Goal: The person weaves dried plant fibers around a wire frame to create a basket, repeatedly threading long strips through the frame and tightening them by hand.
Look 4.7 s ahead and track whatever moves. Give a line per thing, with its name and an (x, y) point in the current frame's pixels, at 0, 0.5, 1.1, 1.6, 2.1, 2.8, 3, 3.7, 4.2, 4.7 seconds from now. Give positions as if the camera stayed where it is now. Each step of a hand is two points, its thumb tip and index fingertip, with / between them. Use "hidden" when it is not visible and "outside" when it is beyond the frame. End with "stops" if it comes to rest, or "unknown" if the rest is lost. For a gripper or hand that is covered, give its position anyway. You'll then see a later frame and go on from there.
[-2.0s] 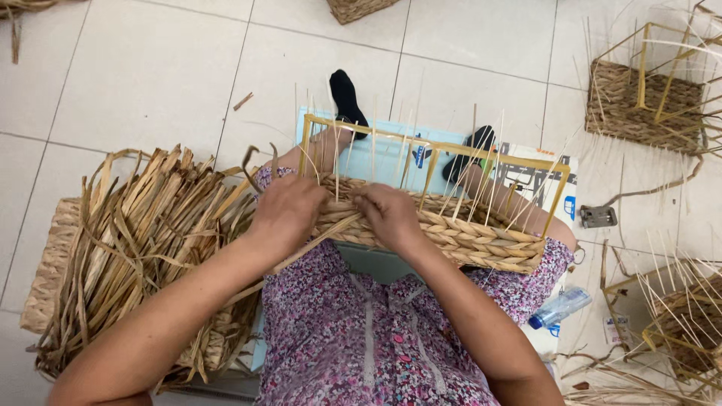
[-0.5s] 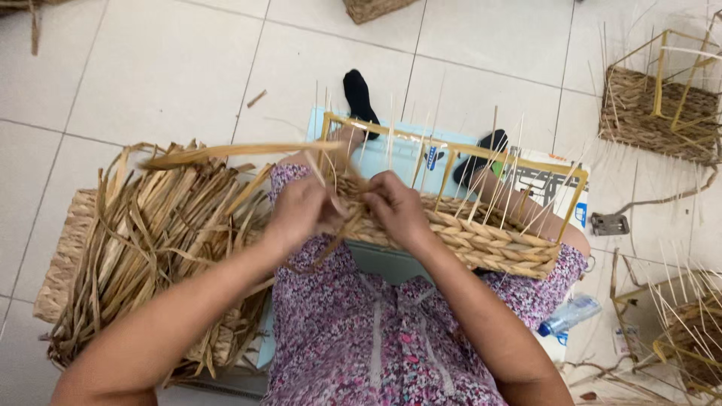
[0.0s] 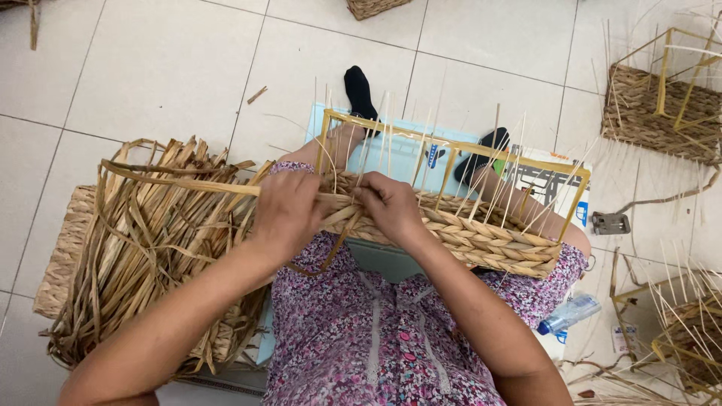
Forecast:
long dried fiber strip: (192, 185) (189, 192) (320, 214) (323, 217) (327, 215) (248, 112) (292, 62) (373, 113) (274, 140) (304, 208)
darker dried fiber strip: (335, 245) (325, 193) (290, 153) (275, 172) (321, 197) (312, 199) (319, 198) (298, 209) (278, 211) (312, 197)
left hand: (330, 208)/(324, 185) (308, 190)/(304, 189) (327, 190)/(321, 195) (323, 195)/(329, 181) (317, 225)/(306, 202) (310, 183)/(296, 174) (324, 164)/(326, 152) (298, 175)/(296, 167) (230, 167)/(238, 164) (301, 215)/(302, 182)
right hand: (356, 192)/(360, 191) (348, 197)/(356, 187) (342, 197)/(345, 191) (332, 198)/(324, 186) (341, 190)/(339, 187) (332, 192)/(334, 180) (332, 191)/(335, 181) (331, 189)/(333, 164) (326, 195)/(331, 156) (331, 186)/(329, 179)

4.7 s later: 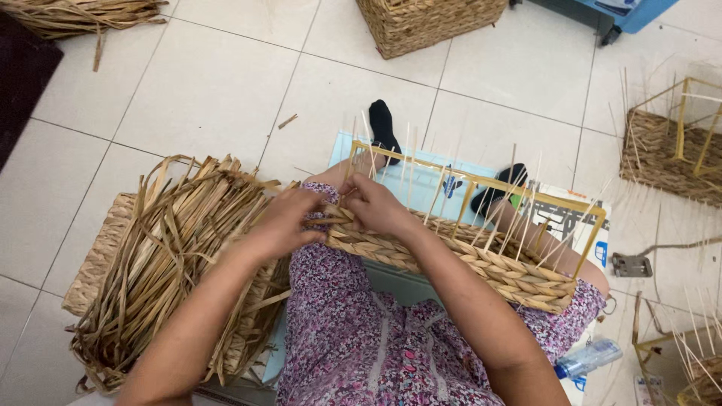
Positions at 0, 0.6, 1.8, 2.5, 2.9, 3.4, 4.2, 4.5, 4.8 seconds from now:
partly woven basket with yellow wire frame: (463, 235) (463, 234) (424, 240) (416, 218) (424, 216) (418, 212) (411, 206) stops
long dried fiber strip: (319, 221) (298, 194) (412, 320) (403, 301) (406, 296) (443, 277) (458, 262) (437, 279) (462, 261)
darker dried fiber strip: (327, 211) (305, 200) (425, 215) (412, 204) (413, 203) (450, 196) (399, 218) (372, 229) (375, 231)
left hand: (316, 228)/(319, 196) (295, 193)/(296, 187) (361, 224)/(349, 210) (352, 217)/(338, 200) (366, 204)/(351, 190) (468, 241)/(467, 229) (467, 263)/(483, 245) (446, 244)/(447, 233) (447, 263)/(444, 245)
right hand: (346, 202)/(344, 195) (327, 207)/(336, 201) (487, 250)/(494, 249) (479, 246)/(488, 244) (480, 242)/(486, 239) (487, 243)/(492, 238) (472, 242)/(468, 235) (471, 235)/(469, 233) (472, 229)/(470, 233)

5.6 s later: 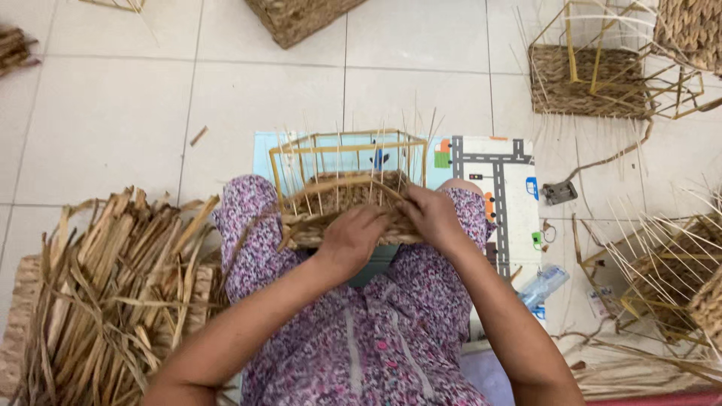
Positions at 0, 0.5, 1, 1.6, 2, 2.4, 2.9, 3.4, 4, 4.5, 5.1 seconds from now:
partly woven basket with yellow wire frame: (347, 194) (349, 193) (349, 196) (353, 195) (353, 193) (355, 189) (355, 193) (356, 187) (356, 189) (357, 192) (362, 191)
long dried fiber strip: (322, 186) (301, 218) (286, 234) (269, 239) (263, 251) (271, 270) (269, 243) (290, 185) (263, 219) (275, 233) (250, 242)
darker dried fiber strip: (305, 223) (322, 230) (315, 236) (365, 214) (346, 252) (307, 230) (372, 217) (360, 245) (343, 284) (339, 242) (335, 194)
left hand: (380, 218)/(384, 212) (393, 226)/(394, 233) (385, 242)/(381, 214) (351, 216)/(359, 205) (386, 207)/(382, 210) (373, 224)/(377, 204) (354, 221)/(353, 206) (359, 211)/(362, 204) (365, 216)/(361, 214) (354, 241)/(355, 213) (328, 219)/(333, 208)
right hand: (399, 205)/(403, 203) (399, 211)/(400, 214) (397, 200)/(394, 195) (381, 215)/(387, 211) (395, 216)/(395, 210) (384, 210)/(390, 213) (387, 200)/(383, 193) (373, 205)/(378, 203) (372, 209)/(372, 210) (374, 199)/(377, 202) (360, 207)/(366, 206)

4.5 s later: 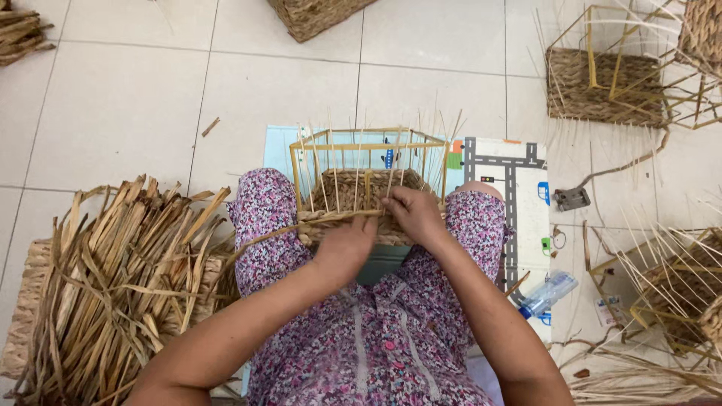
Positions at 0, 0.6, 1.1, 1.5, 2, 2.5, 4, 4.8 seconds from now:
partly woven basket with yellow wire frame: (368, 192) (374, 190) (371, 191) (376, 189) (382, 187) (379, 188) (369, 184) (386, 184)
long dried fiber strip: (288, 228) (263, 235) (264, 259) (252, 260) (200, 278) stops
darker dried fiber strip: (349, 240) (347, 193) (388, 158) (387, 172) (373, 194) (333, 252) hidden hidden
pale dried fiber strip: hidden hidden hidden hidden hidden hidden (238, 211) (248, 256)
left hand: (364, 240)/(365, 213) (339, 217)/(344, 206) (368, 189)/(368, 183) (366, 192)/(367, 176) (366, 224)/(359, 218) (310, 229)/(305, 223) (93, 287)/(101, 292) (369, 199)/(371, 196)
right hand: (385, 200)/(388, 202) (371, 207)/(376, 206) (374, 201)/(378, 199) (377, 203)/(377, 199) (382, 187)/(386, 182) (350, 220)/(348, 215) (354, 163)/(348, 159) (377, 233)/(371, 217)

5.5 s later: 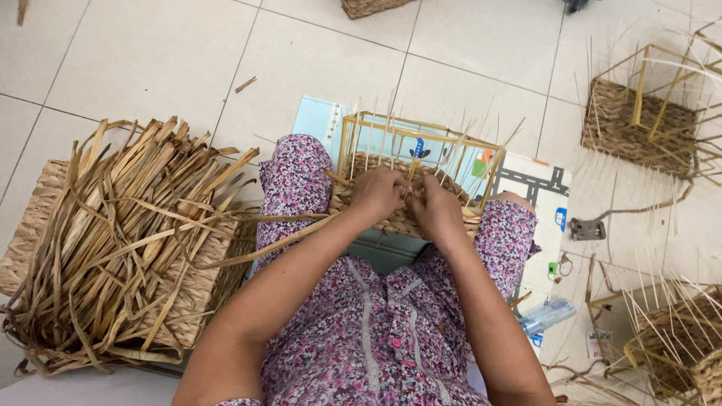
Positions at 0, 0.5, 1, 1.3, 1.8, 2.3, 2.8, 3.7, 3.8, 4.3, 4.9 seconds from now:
long dried fiber strip: (288, 218) (330, 184) (358, 189) (375, 192) (378, 146) (370, 148) (314, 209) (304, 190) (293, 196) (277, 191) (290, 195)
pale dried fiber strip: (288, 240) (280, 219) (266, 217) (361, 209) (355, 225) (363, 230) (372, 235) (293, 214) (284, 211) (288, 158) (330, 160)
left hand: (400, 186)/(397, 187) (382, 206)/(389, 196) (375, 191)/(376, 186) (356, 186)/(351, 179) (392, 184)/(394, 183) (404, 189)/(401, 190) (371, 198)/(375, 168) (371, 219)/(381, 192) (363, 212)/(371, 197) (365, 195)/(370, 184) (381, 199)/(389, 206)
right hand: (411, 197)/(417, 192) (416, 199)/(416, 190) (420, 200)/(420, 191) (392, 200)/(396, 202) (405, 200)/(410, 198) (402, 212)/(405, 211) (395, 197)/(400, 200) (404, 191)/(401, 192) (402, 192)/(403, 195) (383, 202)/(389, 202) (394, 202)/(395, 195)

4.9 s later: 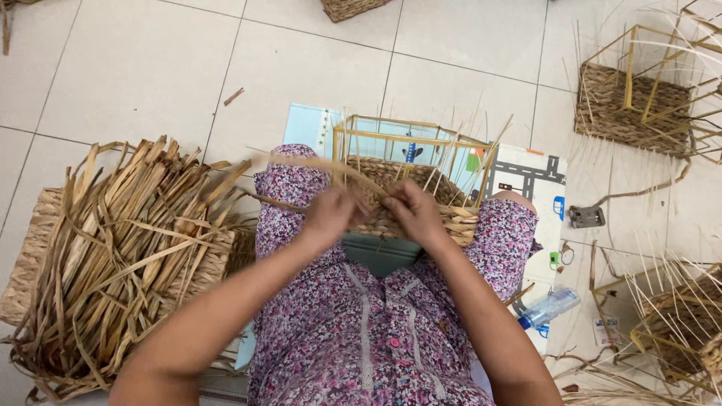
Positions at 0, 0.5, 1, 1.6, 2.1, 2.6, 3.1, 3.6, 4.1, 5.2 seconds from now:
partly woven basket with yellow wire frame: (411, 184) (414, 180) (413, 180) (415, 183) (415, 182) (416, 178) (417, 185) (417, 185) (418, 180) (450, 189)
long dried fiber strip: (276, 203) (278, 203) (289, 188) (305, 167) (305, 120) (289, 162) (273, 203) (263, 188) (268, 206) (291, 236)
pale dried fiber strip: (316, 165) (255, 228) (251, 225) (254, 241) (315, 281) (322, 263) (276, 186) (269, 172) (290, 185) (311, 204)
left hand: (370, 200)/(378, 206) (356, 200)/(357, 195) (346, 200)/(351, 191) (342, 192)/(338, 192) (357, 195)/(362, 205) (334, 203)/(336, 202) (348, 203)/(350, 195) (337, 198)/(339, 190) (351, 188)/(349, 196) (375, 223)/(376, 201)
right hand: (383, 201)/(384, 195) (378, 196)/(376, 190) (379, 193)/(381, 189) (365, 196)/(371, 196) (368, 193)/(371, 190) (368, 189)/(366, 186) (369, 190)/(367, 186) (348, 196)/(357, 196) (363, 198)/(362, 196) (397, 188)/(397, 189)

